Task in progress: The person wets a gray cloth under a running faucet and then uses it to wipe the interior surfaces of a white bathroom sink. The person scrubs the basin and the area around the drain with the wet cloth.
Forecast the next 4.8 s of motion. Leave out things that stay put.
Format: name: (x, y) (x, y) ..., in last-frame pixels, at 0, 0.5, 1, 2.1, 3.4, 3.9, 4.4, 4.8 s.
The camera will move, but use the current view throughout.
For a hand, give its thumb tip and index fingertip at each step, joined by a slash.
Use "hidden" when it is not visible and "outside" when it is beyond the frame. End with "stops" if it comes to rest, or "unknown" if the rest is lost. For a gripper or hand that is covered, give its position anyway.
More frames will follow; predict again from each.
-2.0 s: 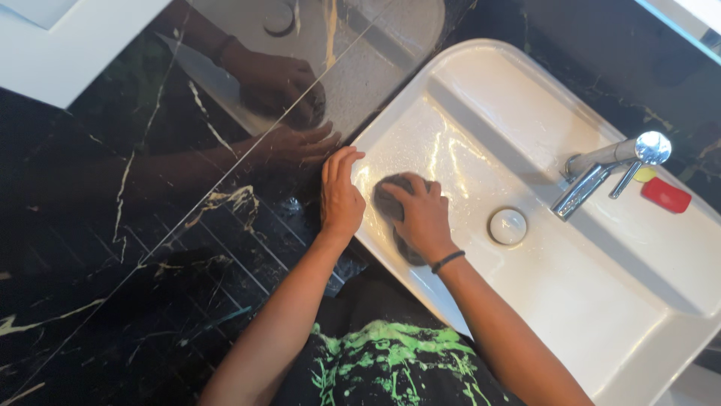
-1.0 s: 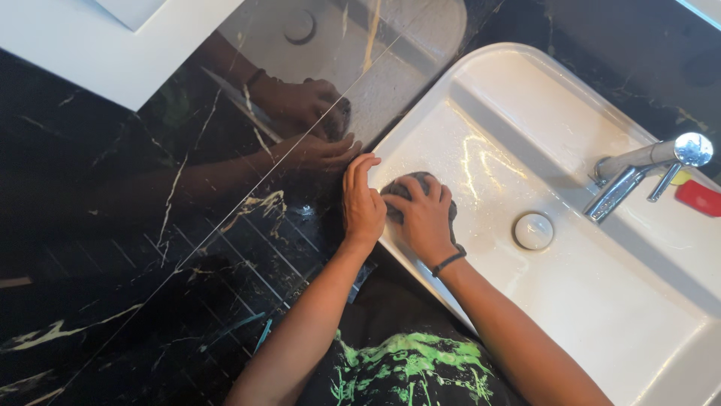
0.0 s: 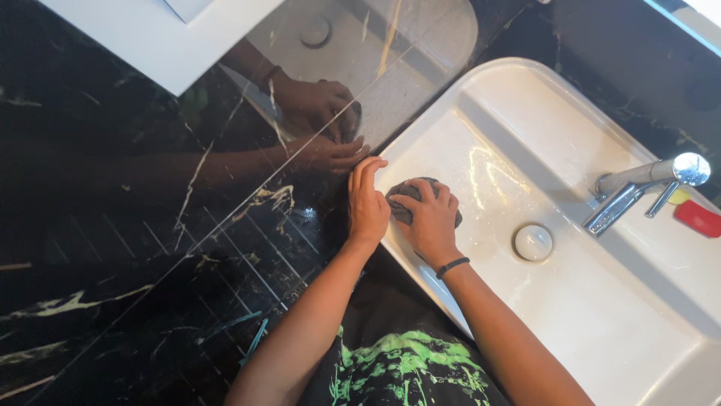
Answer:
dark gray cloth: (420, 210) (422, 198) (415, 202) (405, 203) (413, 205) (419, 223) (416, 207) (424, 234)
right hand: (398, 221)/(393, 201) (398, 194)/(396, 173) (398, 212)/(387, 190) (386, 196)/(383, 177) (393, 200)/(388, 179) (398, 231)/(391, 206) (394, 203)/(391, 182) (406, 243)/(394, 223)

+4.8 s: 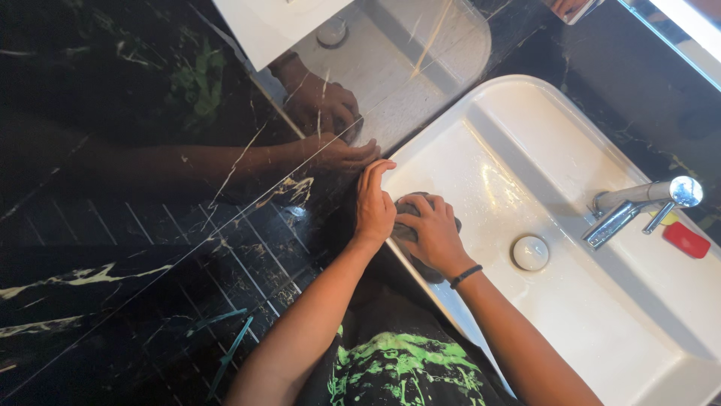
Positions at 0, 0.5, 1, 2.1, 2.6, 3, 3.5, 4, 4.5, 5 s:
dark gray cloth: (422, 232) (419, 218) (415, 208) (416, 214) (418, 200) (422, 210) (424, 207) stops
right hand: (404, 240)/(394, 219) (402, 217)/(389, 197) (396, 202)/(392, 180) (395, 211)/(391, 190) (397, 191)/(397, 169) (406, 212)/(395, 187) (412, 206)/(402, 183) (410, 204)/(400, 180) (407, 199)/(404, 169) (405, 192)/(409, 164)

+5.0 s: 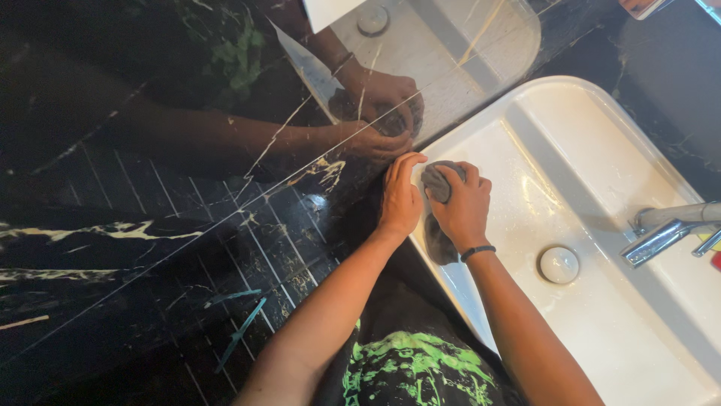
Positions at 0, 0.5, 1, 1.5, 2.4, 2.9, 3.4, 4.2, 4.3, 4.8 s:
dark gray cloth: (446, 209) (449, 213) (444, 224) (440, 212) (443, 200) (447, 202) (449, 205) (446, 202) (446, 206) (445, 194)
right hand: (430, 195)/(437, 168) (434, 201)/(436, 173) (436, 225)/(425, 193) (433, 213)/(433, 184) (430, 192)/(441, 168) (438, 195)/(443, 168) (440, 202)/(435, 175) (435, 196)/(436, 169) (437, 204)/(433, 177) (435, 184)/(451, 154)

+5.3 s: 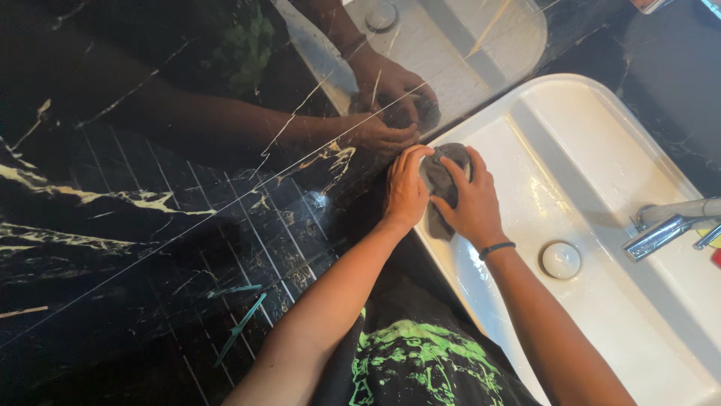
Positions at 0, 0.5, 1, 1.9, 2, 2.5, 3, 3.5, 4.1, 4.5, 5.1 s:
dark gray cloth: (445, 186) (444, 191) (447, 182) (453, 192) (454, 191) (444, 191) (439, 191) (436, 196) (433, 194) (437, 208) (440, 212)
left hand: (416, 178)/(430, 150) (417, 180)/(430, 151) (413, 179)/(429, 149) (404, 181)/(400, 160) (406, 179)/(402, 161) (404, 176)/(403, 163) (405, 177)/(404, 164) (404, 175)/(404, 162) (400, 178)/(402, 164) (397, 177)/(397, 165) (392, 171)/(392, 166)
right hand: (434, 201)/(444, 159) (444, 200)/(442, 167) (436, 180)/(447, 152) (442, 181)/(445, 168) (433, 184)/(436, 168) (423, 184)/(429, 178) (426, 181)/(424, 165) (426, 203)/(416, 169) (423, 194)/(416, 166) (425, 218)/(413, 190) (428, 219)/(416, 191)

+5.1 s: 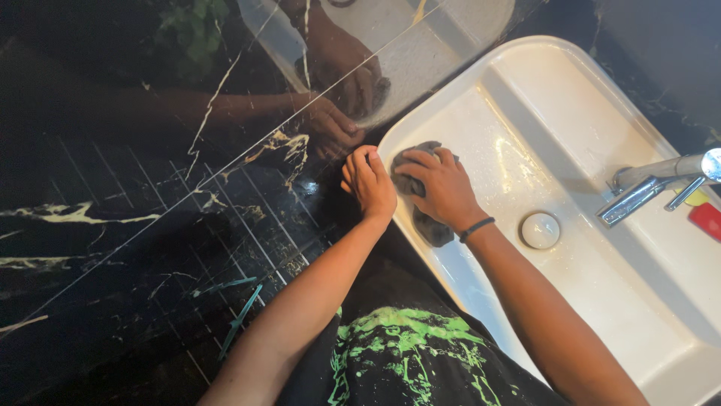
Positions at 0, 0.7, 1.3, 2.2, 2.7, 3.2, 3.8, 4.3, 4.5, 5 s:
right hand: (413, 200)/(398, 172) (405, 191)/(395, 164) (408, 196)/(397, 169) (407, 193)/(395, 170) (401, 184)/(395, 157) (400, 183)/(393, 157) (402, 194)/(395, 170) (407, 198)/(398, 172) (409, 180)/(405, 154) (415, 192)/(406, 165)

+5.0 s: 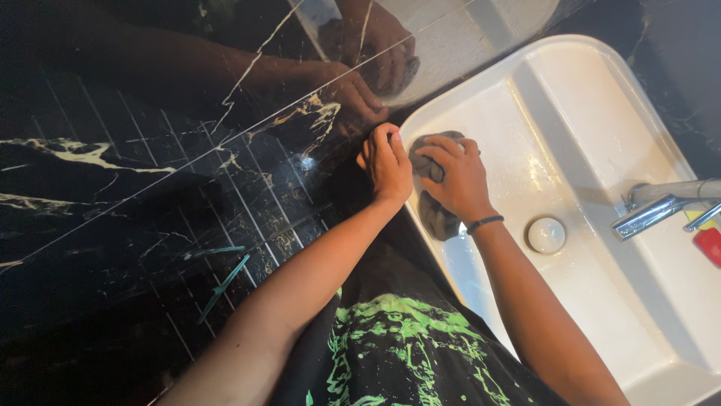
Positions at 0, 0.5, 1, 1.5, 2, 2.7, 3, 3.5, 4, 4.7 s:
dark gray cloth: (438, 184) (436, 186) (435, 186) (440, 179) (441, 168) (430, 177) (443, 157) (429, 178) (436, 171) (445, 162)
right hand: (425, 181)/(421, 152) (424, 187)/(417, 160) (420, 193)/(412, 164) (421, 179)/(415, 150) (425, 161)/(420, 134) (412, 166)/(411, 141) (436, 133)/(444, 112) (412, 170)/(411, 143) (425, 152)/(428, 130) (433, 144)/(437, 119)

